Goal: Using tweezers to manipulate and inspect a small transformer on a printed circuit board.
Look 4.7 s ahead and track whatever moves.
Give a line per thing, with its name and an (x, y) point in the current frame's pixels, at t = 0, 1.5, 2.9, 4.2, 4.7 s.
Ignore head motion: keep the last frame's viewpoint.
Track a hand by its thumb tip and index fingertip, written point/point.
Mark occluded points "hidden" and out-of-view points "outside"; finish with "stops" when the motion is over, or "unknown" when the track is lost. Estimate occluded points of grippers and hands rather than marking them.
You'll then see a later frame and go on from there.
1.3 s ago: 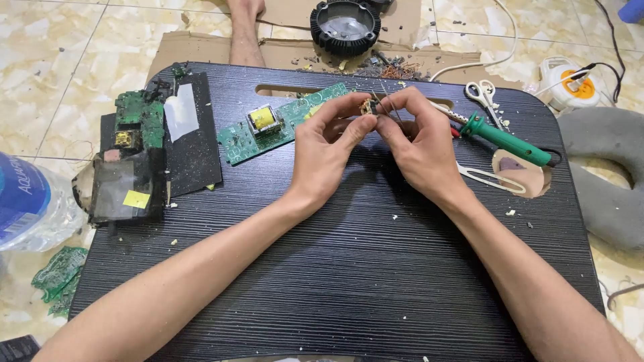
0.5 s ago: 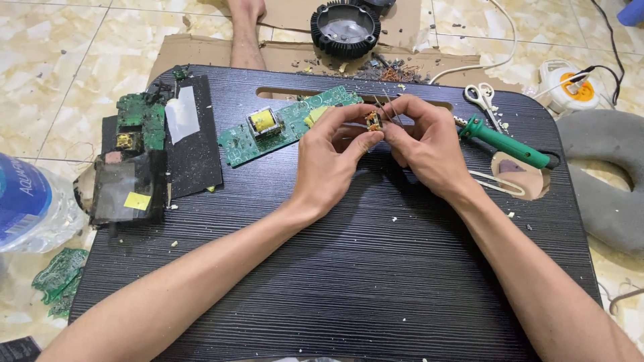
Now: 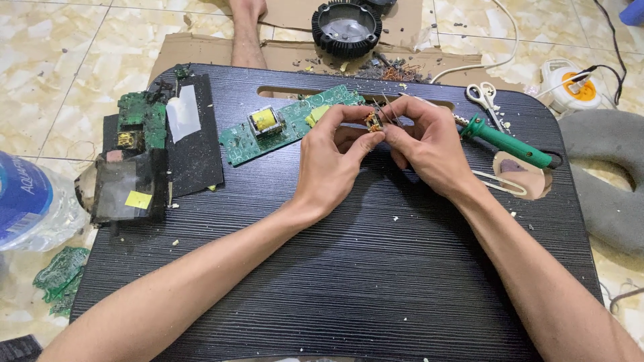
small copper-wound transformer: (374, 122) (371, 119) (372, 108) (364, 116) (364, 116)
left hand: (383, 135)/(373, 112) (380, 132)/(367, 110) (369, 112)/(373, 95) (385, 125)/(362, 105) (384, 126)/(364, 105)
right hand: (383, 130)/(381, 121) (381, 129)/(378, 121) (378, 116)/(377, 116) (382, 123)/(379, 114) (370, 131)/(373, 110)

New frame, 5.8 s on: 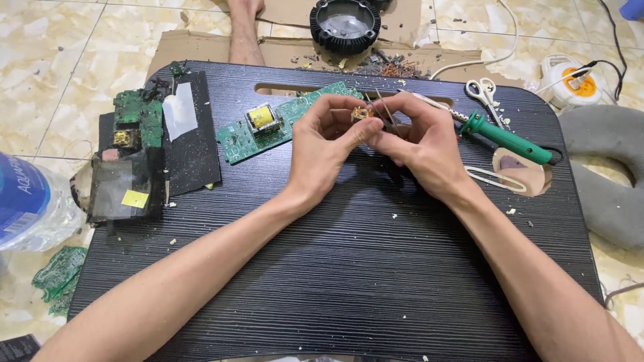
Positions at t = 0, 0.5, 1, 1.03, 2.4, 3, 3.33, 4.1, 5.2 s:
small copper-wound transformer: (362, 114) (363, 125) (358, 132) (358, 132) (377, 118) stops
left hand: (384, 124)/(365, 104) (386, 136)/(361, 121) (381, 142)/(360, 124) (381, 141)/(359, 124) (374, 125)/(374, 117) (374, 123)/(373, 115) (377, 126)/(373, 118) (368, 123)/(370, 115) (374, 127)/(371, 117)
right hand: (365, 137)/(367, 110) (375, 140)/(372, 112) (364, 145)/(366, 116) (364, 143)/(366, 116) (376, 129)/(385, 110) stops

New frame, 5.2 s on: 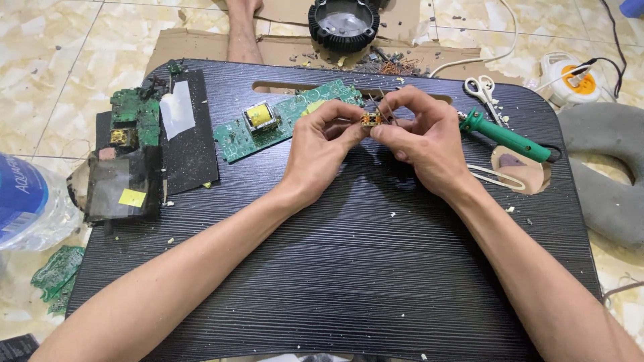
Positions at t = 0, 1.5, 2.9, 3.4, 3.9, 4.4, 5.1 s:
small copper-wound transformer: (371, 119) (359, 110) (354, 109) (354, 107) (356, 108) (356, 114) (355, 113)
metal tweezers: (387, 111) (412, 100) (415, 122) (416, 126) (415, 120) (419, 121) (413, 125)
left hand: (373, 126)/(369, 117) (368, 126)/(365, 102) (360, 117)/(365, 97) (360, 115)/(364, 99) (365, 116)/(364, 97) (368, 123)/(363, 100) (369, 123)/(358, 104)
right hand: (373, 129)/(381, 111) (402, 103)/(395, 79) (395, 114)/(391, 103) (388, 116)/(387, 109) (396, 113)/(394, 105) (394, 114)/(390, 105) (388, 118)/(387, 113)

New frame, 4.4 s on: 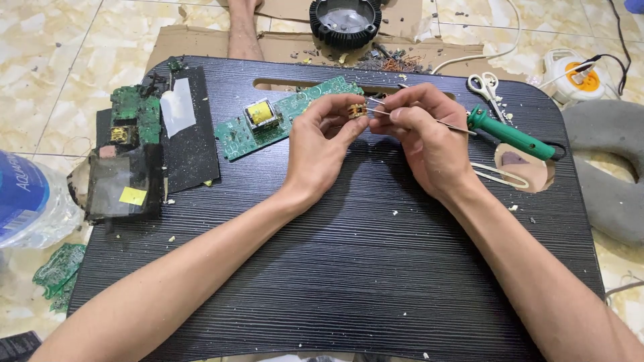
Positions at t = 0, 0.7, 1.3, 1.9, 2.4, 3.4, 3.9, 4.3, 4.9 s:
metal tweezers: (421, 118) (415, 122) (421, 120) (409, 132) (424, 129) (427, 115) stops
left hand: (370, 120)/(364, 97) (370, 120)/(359, 101) (370, 123)/(357, 106) (368, 124)/(354, 110) (370, 119)/(356, 103) (373, 120)/(363, 99) (378, 117)/(368, 95) stops
right hand: (395, 111)/(392, 101) (390, 115)/(388, 109) (395, 112)/(391, 105) (381, 123)/(375, 117) (396, 115)/(389, 110) (403, 108)/(398, 99) stops

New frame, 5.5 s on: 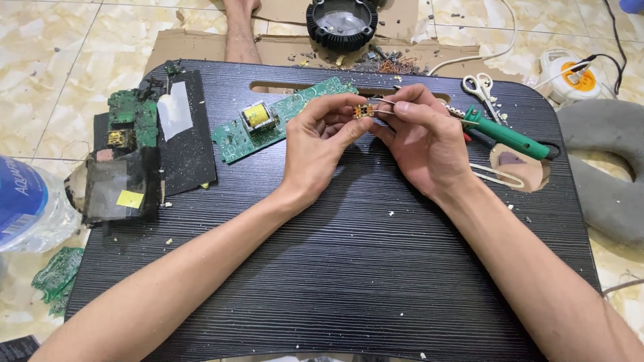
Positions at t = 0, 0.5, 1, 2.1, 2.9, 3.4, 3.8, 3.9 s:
metal tweezers: (425, 114) (424, 118) (421, 122) (418, 119) (408, 134) (414, 131) (426, 123) (424, 123)
left hand: (374, 121)/(362, 99) (373, 122)/(363, 101) (371, 126)/(364, 102) (367, 117)/(360, 93) (370, 120)/(354, 104) (371, 118)/(353, 106) (360, 113)/(346, 103) (361, 115)/(349, 102)
right hand: (401, 107)/(398, 97) (393, 108)/(397, 99) (380, 116)/(387, 104) (386, 108)/(393, 99) (373, 113)/(380, 109) (380, 106)/(384, 102) (397, 100)/(402, 97) (395, 100)/(401, 95)

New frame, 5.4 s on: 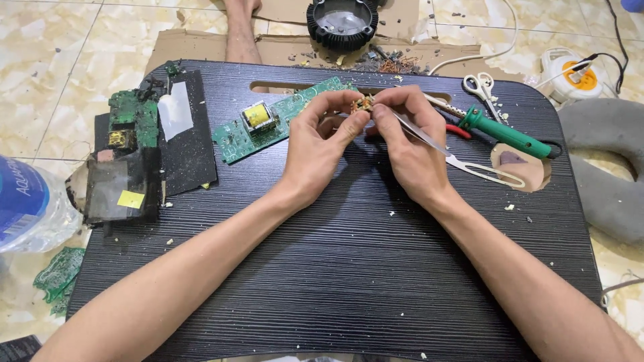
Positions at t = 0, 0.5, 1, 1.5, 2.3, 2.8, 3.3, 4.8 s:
metal tweezers: (415, 131) (404, 132) (395, 134) (424, 117) (409, 130) (416, 125) stops
left hand: (369, 114)/(360, 93) (369, 112)/(365, 93) (368, 116)/(357, 98) (372, 121)/(359, 105) (373, 115)/(355, 98) (362, 119)/(351, 104) (361, 121)/(347, 106) (361, 118)/(356, 101)
right hand: (373, 107)/(370, 102) (369, 113)/(365, 113) (357, 118)/(360, 119) (396, 102)/(396, 94) (359, 121)/(363, 107) (375, 112)/(369, 109) (376, 111)/(372, 104) (383, 109)/(386, 98)

